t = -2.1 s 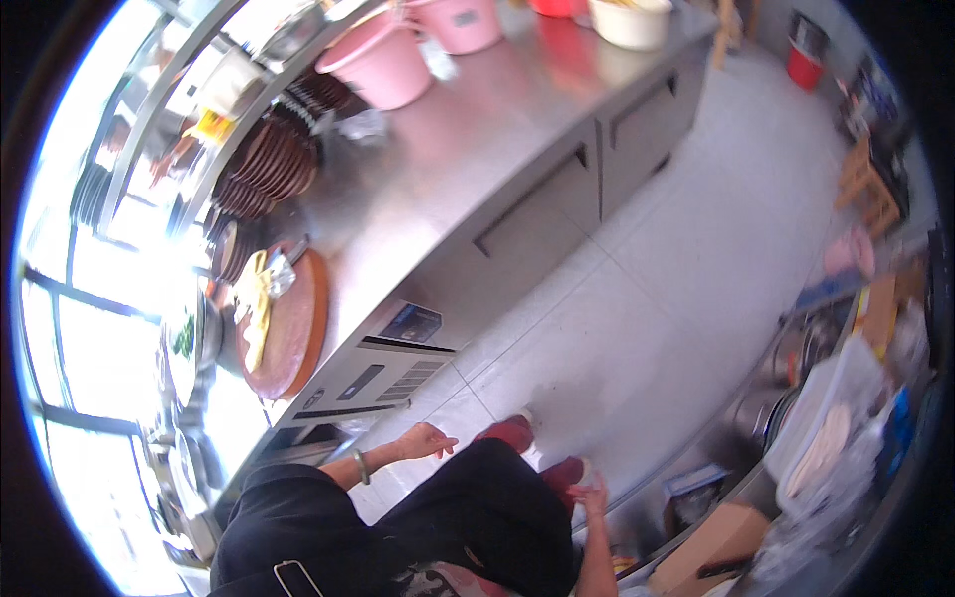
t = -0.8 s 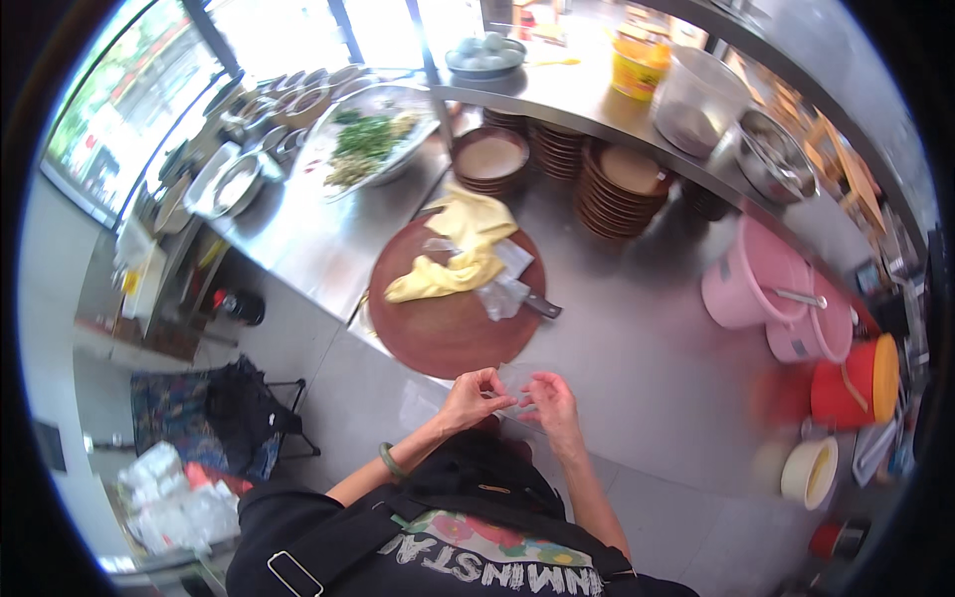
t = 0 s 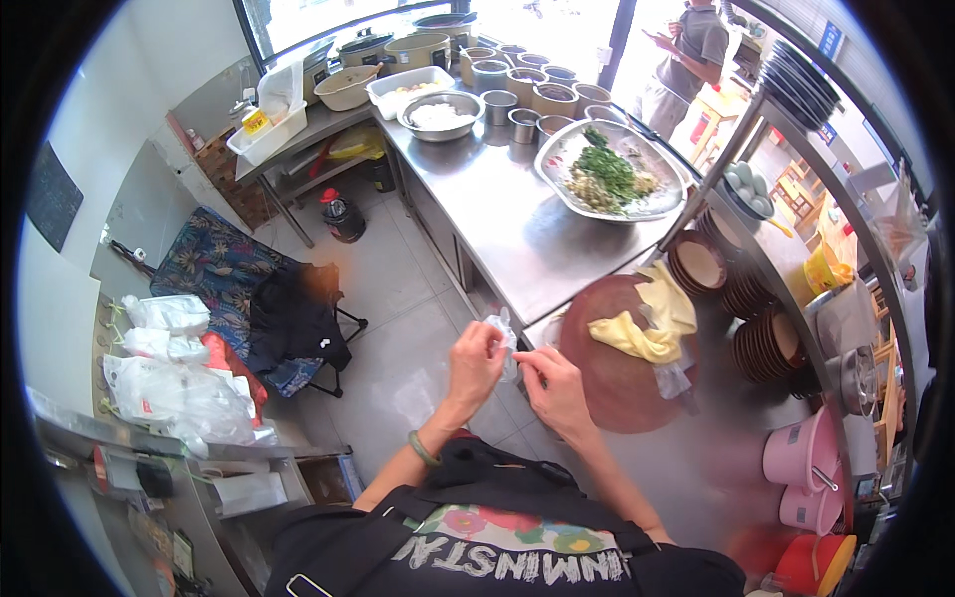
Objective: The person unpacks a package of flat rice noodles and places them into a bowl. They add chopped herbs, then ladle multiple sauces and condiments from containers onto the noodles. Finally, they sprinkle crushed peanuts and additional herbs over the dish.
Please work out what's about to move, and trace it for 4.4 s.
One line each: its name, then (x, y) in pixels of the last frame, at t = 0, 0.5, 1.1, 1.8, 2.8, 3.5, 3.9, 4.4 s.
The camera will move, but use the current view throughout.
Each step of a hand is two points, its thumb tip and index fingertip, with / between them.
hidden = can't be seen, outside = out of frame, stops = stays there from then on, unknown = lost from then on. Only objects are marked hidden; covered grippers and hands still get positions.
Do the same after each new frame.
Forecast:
left hand: (500, 342)/(495, 339) (456, 317)/(452, 310) (468, 256)/(463, 256) (478, 202)/(473, 203) (460, 147)/(456, 148) (467, 102)/(471, 100) (482, 74)/(488, 78) (527, 161)/(535, 146)
right hand: (533, 367)/(524, 359) (464, 316)/(461, 306) (493, 247)/(490, 242) (490, 203)/(474, 204) (490, 150)/(484, 167) (532, 88)/(530, 90) (546, 86)/(541, 82) (605, 129)/(619, 143)

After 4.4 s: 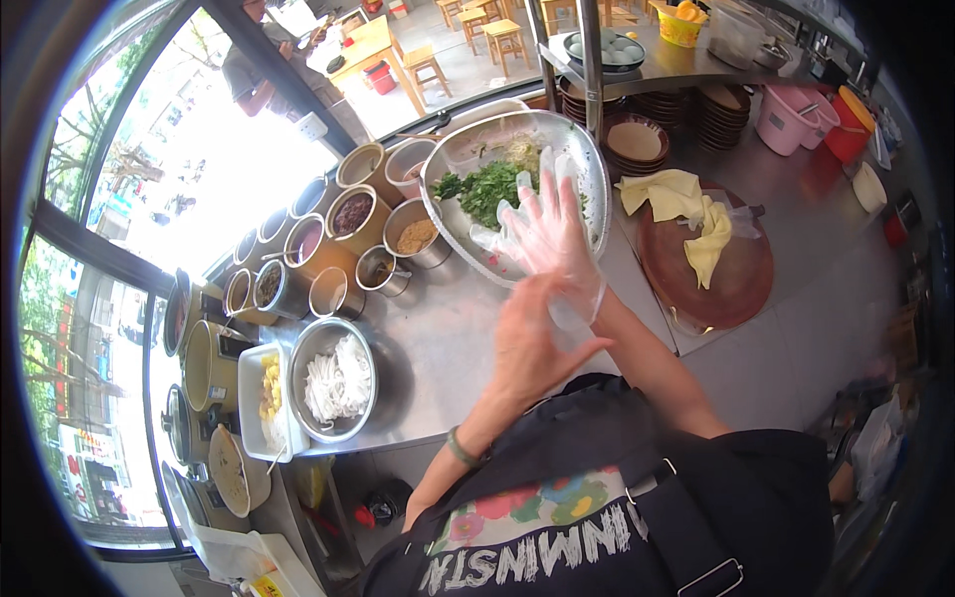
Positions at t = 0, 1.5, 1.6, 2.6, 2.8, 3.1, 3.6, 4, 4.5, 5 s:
brown ceramic bowl: (636, 142) (677, 157) (671, 165) (341, 468) (345, 459) (349, 466) (350, 468) (339, 470) (338, 461) (328, 455)
left hand: (563, 310)/(555, 290) (399, 431)/(410, 425) (395, 423)/(406, 415) (321, 489)/(328, 476) (323, 481)/(331, 468) (326, 487)/(336, 474) (326, 490)/(337, 477) (317, 490)/(327, 477) (313, 484)/(322, 471) (305, 477)/(314, 464)
right hand: (577, 174)/(545, 164) (702, 164)/(696, 166) (696, 171)/(689, 172) (329, 366)/(329, 364) (327, 371)/(326, 365) (319, 374)/(315, 365) (332, 378)/(332, 360) (318, 385)/(306, 369) (359, 352)/(349, 339) (348, 359)/(340, 339)

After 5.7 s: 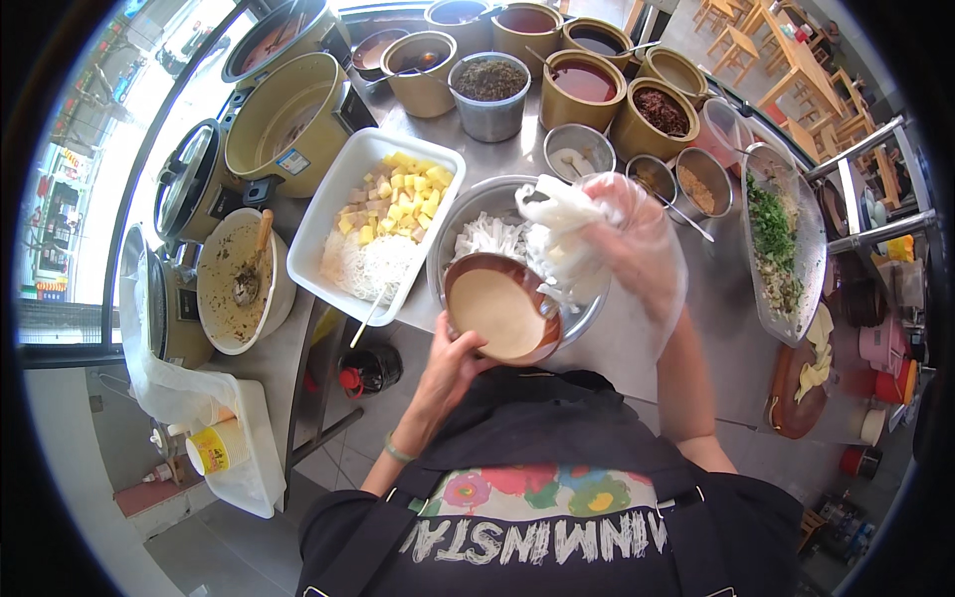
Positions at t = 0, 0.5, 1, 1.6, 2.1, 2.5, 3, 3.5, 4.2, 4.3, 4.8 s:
brown ceramic bowl: (501, 309) (524, 298) (453, 331) (441, 332) (439, 318) (444, 322) (511, 297) (506, 279) (506, 264) (509, 259) (555, 248)
portion of flat white rice noodles: (564, 236) (516, 304) (453, 328) (441, 332) (439, 318) (444, 322) (511, 298) (505, 276) (503, 259) (506, 253) (550, 245)
left hand: (481, 337)/(467, 300) (475, 342)/(499, 294) (406, 368)/(425, 324) (396, 367)/(412, 328) (393, 352)/(411, 313) (398, 348)/(410, 315) (455, 315)/(476, 291) (461, 301)/(486, 278) (474, 302)/(496, 269) (477, 303)/(496, 269) (516, 286)/(533, 249)
right hand: (571, 232)/(574, 205) (536, 283)/(508, 236) (540, 281)/(538, 259) (522, 281)/(521, 276) (544, 255)/(554, 251) (571, 243)/(574, 245) (543, 222)/(535, 203) (541, 228)/(548, 224) (546, 272)/(536, 251) (544, 284)/(531, 260) (589, 290)/(582, 251)

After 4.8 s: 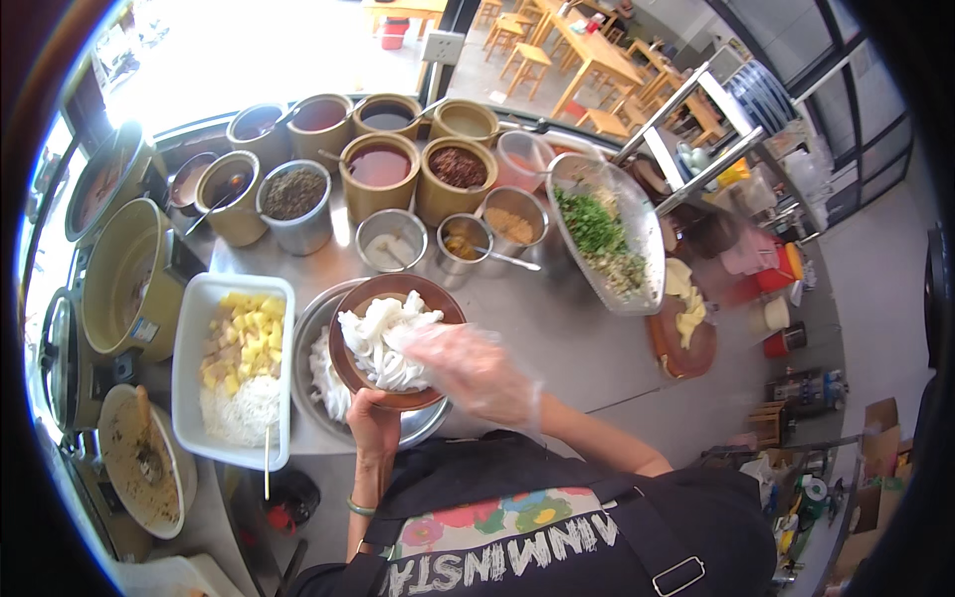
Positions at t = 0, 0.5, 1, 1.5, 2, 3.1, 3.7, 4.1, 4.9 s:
brown ceramic bowl: (397, 342) (484, 324) (558, 305) (567, 290) (592, 268) (568, 294) (563, 291) (582, 259) (576, 263)
portion of flat white rice noodles: (391, 340) (482, 324) (558, 305) (567, 290) (590, 268) (566, 294) (562, 292) (581, 259) (575, 264)
handful of chopped green herbs: hidden hidden hidden (593, 251) (625, 235) (560, 294) (556, 290) (574, 255) (564, 259)
left hand: (376, 390)/(378, 349) (450, 361)/(459, 337) (531, 325)/(537, 303) (549, 307)/(549, 289) (578, 287)/(562, 263) (546, 318)/(542, 300) (543, 316)/(541, 300) (569, 280)/(556, 262) (562, 285)/(552, 267)
right hand: (438, 374)/(417, 344) (538, 288)/(543, 279) (613, 239)/(614, 220) (589, 259)/(594, 257) (623, 244)/(619, 230) (598, 220)/(590, 207) (555, 239)/(551, 237) (614, 205)/(610, 198) (610, 195)/(608, 195)

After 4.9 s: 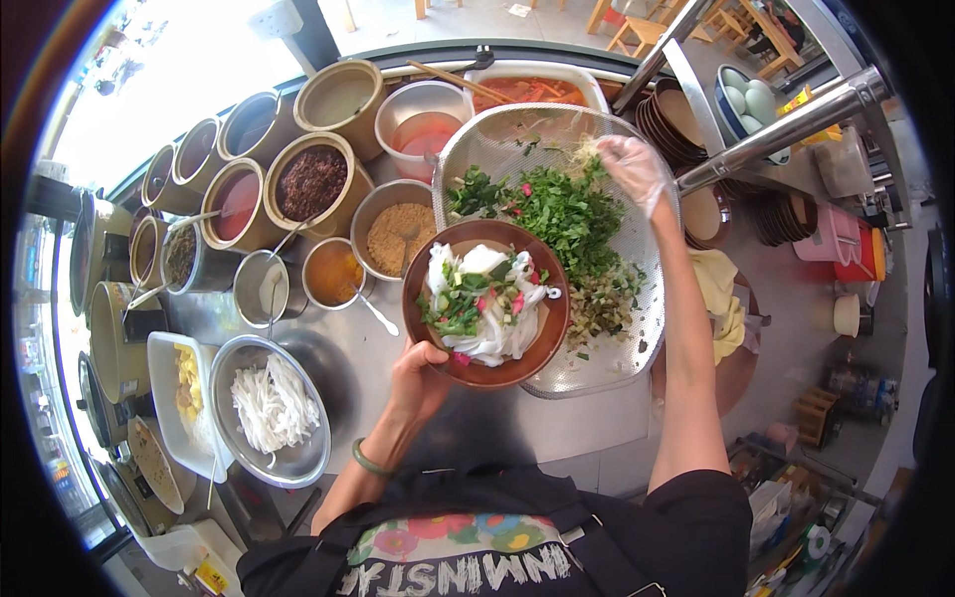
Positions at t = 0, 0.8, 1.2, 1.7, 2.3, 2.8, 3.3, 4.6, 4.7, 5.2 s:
brown ceramic bowl: (485, 303) (469, 333) (471, 339) (492, 340) (514, 328) (482, 329) (346, 342) (132, 242) stops
portion of flat white rice noodles: (483, 306) (468, 332) (468, 338) (490, 343) (513, 331) (482, 334) (345, 345) (135, 245) stops
handful of chopped green herbs: (464, 298) (452, 327) (451, 332) (473, 334) (496, 318) (471, 318) (336, 334) (126, 243) stops
large ladle with black handle: hidden hidden hidden hidden hidden hidden hidden (151, 169) (138, 170) (96, 229)
left hand: (438, 353)/(451, 308) (416, 385)/(440, 334) (415, 394)/(439, 338) (437, 390)/(463, 339) (463, 379)/(490, 328) (435, 386)/(458, 332) (312, 397)/(320, 338) (118, 259)/(131, 243) (122, 253)/(135, 237) unknown
right hand: (600, 156)/(598, 154) (619, 206)/(615, 205) (595, 161)/(594, 166) (615, 257)/(614, 253) (606, 300)/(588, 276) (665, 293)/(670, 267) (441, 352)/(420, 305) (164, 152)/(168, 150) (155, 135)/(159, 137) (135, 224)/(118, 231)

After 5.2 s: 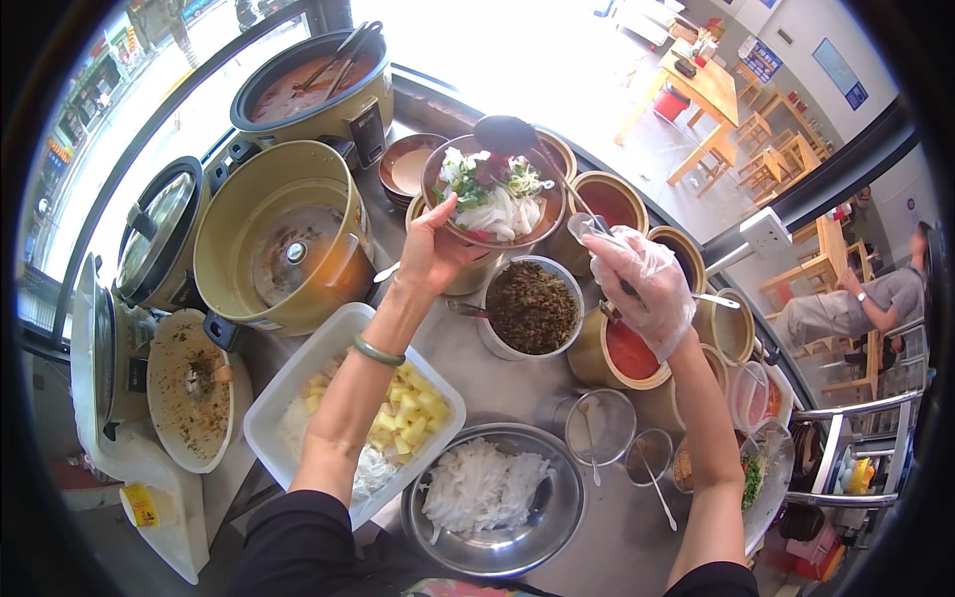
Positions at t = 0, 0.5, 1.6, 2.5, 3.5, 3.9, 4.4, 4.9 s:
brown ceramic bowl: (489, 198) (495, 196) (496, 186) (475, 191) (567, 304) (596, 255) (600, 249) (603, 371)
portion of flat white rice noodles: (491, 211) (497, 211) (497, 199) (476, 204) (563, 320) (593, 269) (598, 264) (595, 388)
handful of chopped green herbs: (473, 188) (474, 188) (480, 178) (454, 184) (549, 286) (579, 238) (581, 230) (581, 346)
large ladle with black handle: (549, 170) (552, 185) (565, 155) (582, 146) (546, 191) stops
small steel sauce ladle: (636, 245) (636, 245) hidden hidden (627, 238) (680, 210) (685, 211) (618, 242)
right hand: (607, 265)/(590, 241) (602, 282)/(585, 260) (640, 207)/(621, 195) (660, 200)/(646, 187) (639, 244)/(635, 247) (730, 250)/(717, 238) (734, 264)/(726, 248) (622, 239)/(619, 256)

